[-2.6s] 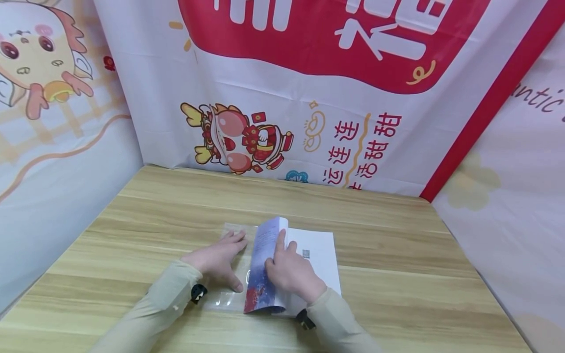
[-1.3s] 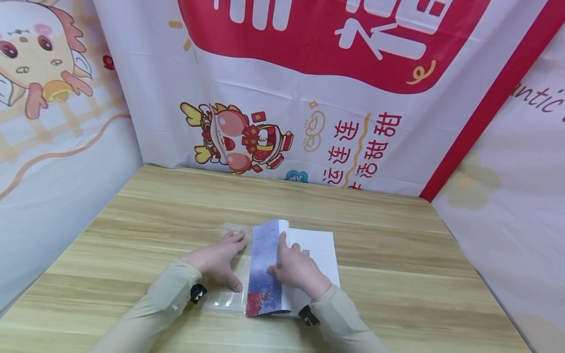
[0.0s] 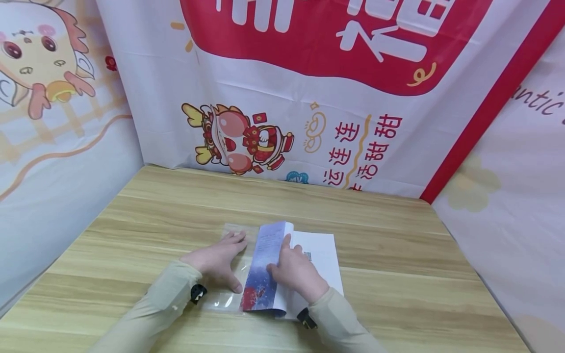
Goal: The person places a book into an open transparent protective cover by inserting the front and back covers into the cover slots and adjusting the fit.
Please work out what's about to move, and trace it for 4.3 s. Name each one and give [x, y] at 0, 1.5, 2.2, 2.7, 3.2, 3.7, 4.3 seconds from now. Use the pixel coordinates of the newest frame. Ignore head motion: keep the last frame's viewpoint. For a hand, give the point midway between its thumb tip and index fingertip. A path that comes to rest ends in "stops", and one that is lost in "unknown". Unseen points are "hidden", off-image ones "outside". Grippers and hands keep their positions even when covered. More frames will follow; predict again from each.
right hand: [275, 250] [268, 247] [274, 266] stops

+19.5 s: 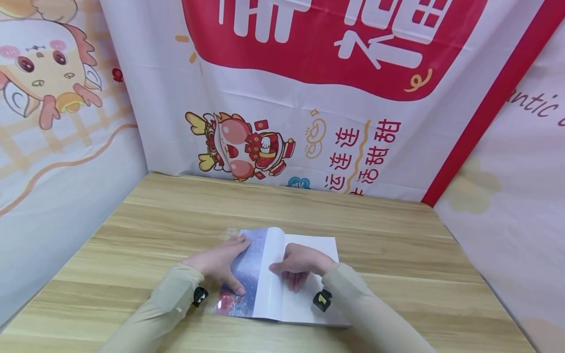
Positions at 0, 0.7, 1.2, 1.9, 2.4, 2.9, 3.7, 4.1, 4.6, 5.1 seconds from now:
right hand: [273, 273] [277, 265] [273, 262] [272, 262] [271, 261] [271, 261] [271, 266] [270, 264] [272, 267] [268, 269]

